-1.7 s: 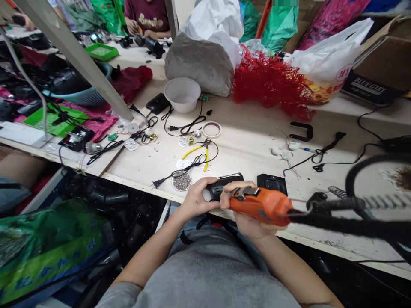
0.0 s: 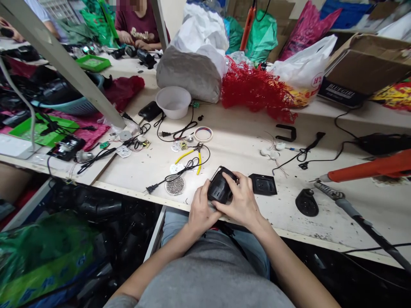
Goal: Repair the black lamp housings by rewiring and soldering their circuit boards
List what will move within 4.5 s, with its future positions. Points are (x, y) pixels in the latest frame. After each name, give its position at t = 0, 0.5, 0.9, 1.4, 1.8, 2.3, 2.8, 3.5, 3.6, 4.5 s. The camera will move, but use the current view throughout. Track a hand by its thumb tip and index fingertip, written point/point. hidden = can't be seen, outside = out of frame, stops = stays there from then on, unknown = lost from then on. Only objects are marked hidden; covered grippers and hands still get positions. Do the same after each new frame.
black curved housing cover: (222, 184) (222, 183) (223, 183) (244, 149) (236, 149) stops
left hand: (216, 204)/(208, 180) (217, 202)/(208, 178) (216, 202)/(207, 177) (221, 201)/(206, 176) (221, 201)/(207, 176) (226, 201)/(212, 176) (228, 200)/(213, 175) (232, 202)/(218, 177) (232, 203)/(218, 177) (227, 205)/(217, 180)
right hand: (216, 198)/(222, 173) (215, 201)/(221, 172) (217, 199)/(221, 172) (235, 163)/(245, 140) (232, 157)/(236, 144) (235, 187)/(230, 188) stops

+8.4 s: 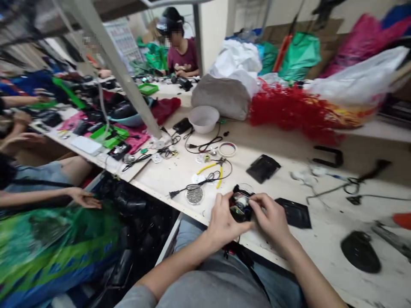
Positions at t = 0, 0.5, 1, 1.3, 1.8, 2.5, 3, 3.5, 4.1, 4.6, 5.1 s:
left hand: (249, 224)/(234, 192) (251, 221)/(236, 192) (252, 221)/(236, 192) (250, 221)/(237, 193) (246, 220)/(239, 193) (247, 213)/(230, 186) (249, 211)/(231, 185) (249, 214)/(234, 191) (245, 216)/(229, 191) stops

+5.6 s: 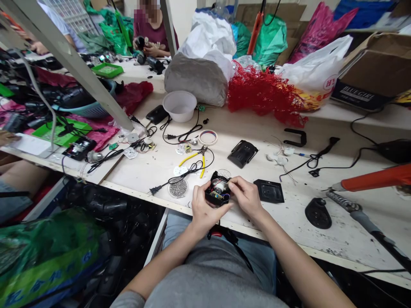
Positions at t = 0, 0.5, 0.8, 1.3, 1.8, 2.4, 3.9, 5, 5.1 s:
black lamp housing with circuit board: (218, 190) (219, 188) (219, 186) (221, 188) (222, 187) (221, 187) (223, 184) (220, 182) (220, 182)
black bundled power cord: hidden hidden hidden hidden hidden hidden (245, 211) (229, 228) (227, 228)
left hand: (230, 202)/(210, 182) (231, 199)/(211, 178) (231, 197)/(209, 176) (231, 200)/(212, 176) (228, 204)/(217, 180) (228, 204)/(218, 181) (223, 202)/(229, 197) stops
right hand: (229, 183)/(229, 188) (234, 182)/(230, 183) (235, 180)/(231, 181) (234, 182)/(231, 182) (229, 188)/(229, 189) (228, 186)/(229, 190) (246, 206)/(238, 198) (230, 194)/(231, 198) (229, 194)/(230, 197)

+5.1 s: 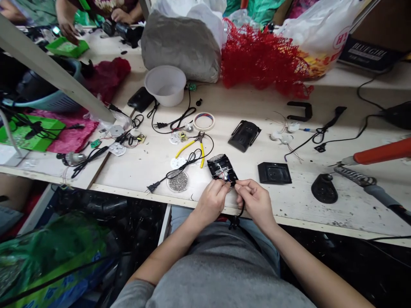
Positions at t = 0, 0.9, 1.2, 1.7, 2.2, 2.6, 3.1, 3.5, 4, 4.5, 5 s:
black bundled power cord: (236, 219) (232, 217) (232, 217) (232, 217) (245, 221) (256, 225) (248, 227) (243, 222) (241, 223) stops
left hand: (227, 190)/(232, 185) (220, 187)/(223, 183) (219, 186)/(223, 183) (219, 188)/(226, 181) (222, 190)/(231, 182) (226, 190)/(232, 182) (226, 190)/(232, 182) (227, 190)/(232, 182) (226, 190)/(231, 182) stops
right hand: (234, 183)/(234, 186) (237, 187)/(232, 186) (221, 175)/(215, 173) (242, 189)/(236, 185) (244, 203)/(241, 205) (246, 185)/(243, 189) (241, 190)/(235, 191) (240, 187)/(235, 187) (240, 191)/(232, 188) (239, 190)/(235, 190) (238, 195)/(235, 194)

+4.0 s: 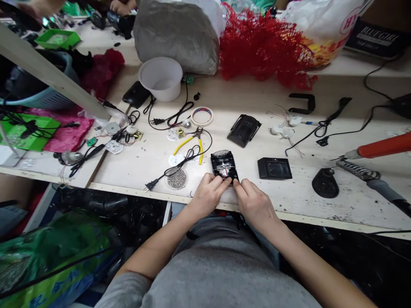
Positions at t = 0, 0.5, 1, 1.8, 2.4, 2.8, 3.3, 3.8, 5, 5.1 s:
black bundled power cord: (240, 219) (238, 220) (237, 219) (216, 214) (266, 202) (262, 214) (257, 215) (280, 208) (276, 213) (276, 213)
left hand: (224, 186)/(230, 178) (222, 186)/(232, 179) (222, 186)/(232, 178) (220, 184)/(233, 178) (221, 183)/(234, 178) (232, 180)/(239, 173) (232, 180)/(238, 172) (221, 184)/(232, 178) (223, 188)/(205, 157) (224, 189)/(201, 154)
right hand: (239, 188)/(230, 184) (238, 186)/(234, 187) (237, 192)/(234, 190) (216, 219)/(215, 223) (273, 194)/(266, 181) (259, 188)/(249, 178) (251, 190)/(241, 186) (238, 191)/(231, 191) (236, 144)/(240, 120) (240, 144)/(244, 113)

